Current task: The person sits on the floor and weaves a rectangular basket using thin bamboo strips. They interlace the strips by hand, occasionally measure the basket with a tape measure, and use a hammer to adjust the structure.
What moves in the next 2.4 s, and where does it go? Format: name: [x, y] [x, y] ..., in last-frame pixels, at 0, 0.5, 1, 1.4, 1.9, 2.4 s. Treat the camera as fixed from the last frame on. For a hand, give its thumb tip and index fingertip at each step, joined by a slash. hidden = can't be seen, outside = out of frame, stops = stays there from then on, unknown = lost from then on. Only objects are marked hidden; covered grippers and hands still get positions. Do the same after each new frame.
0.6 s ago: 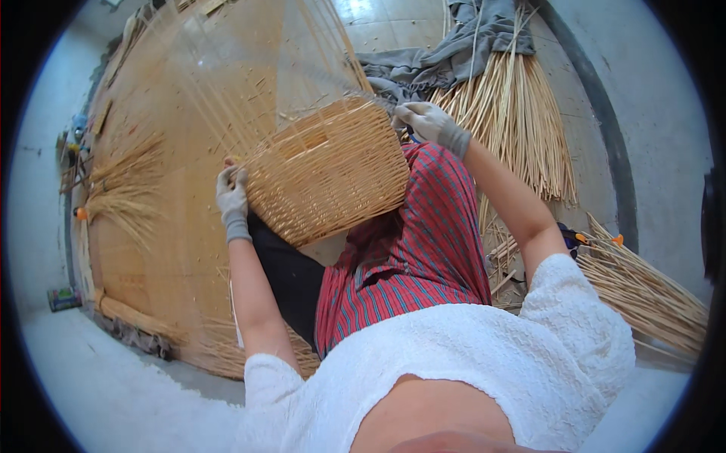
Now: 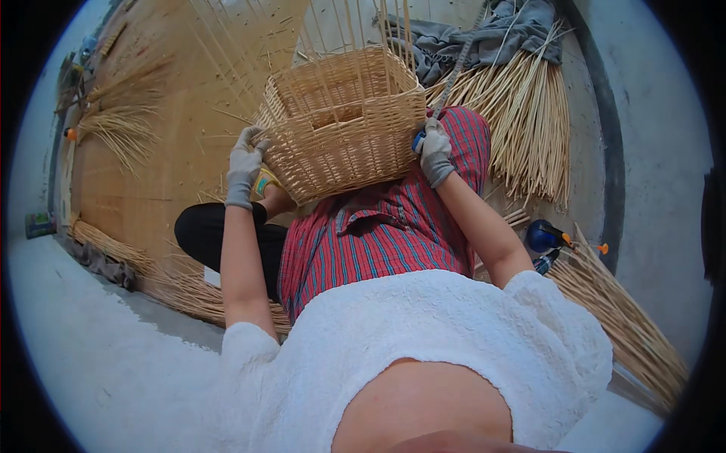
rectangular woven basket: [343, 125] [307, 97] [307, 98] [311, 106] [311, 111] [327, 117]
small blue tape measure: [419, 142] [377, 105] [462, 92] [481, 195] [510, 247] hidden
left hand: [267, 143]/[261, 131] [280, 161]/[271, 150] [248, 158]/[256, 158] [289, 172]/[287, 172] [279, 173]/[276, 173] [283, 180]/[278, 178]
right hand: [430, 118]/[419, 120] [391, 90]/[387, 94] [475, 82]/[457, 87] [485, 174]/[479, 183] [454, 79]/[456, 73] [372, 72]/[371, 50]

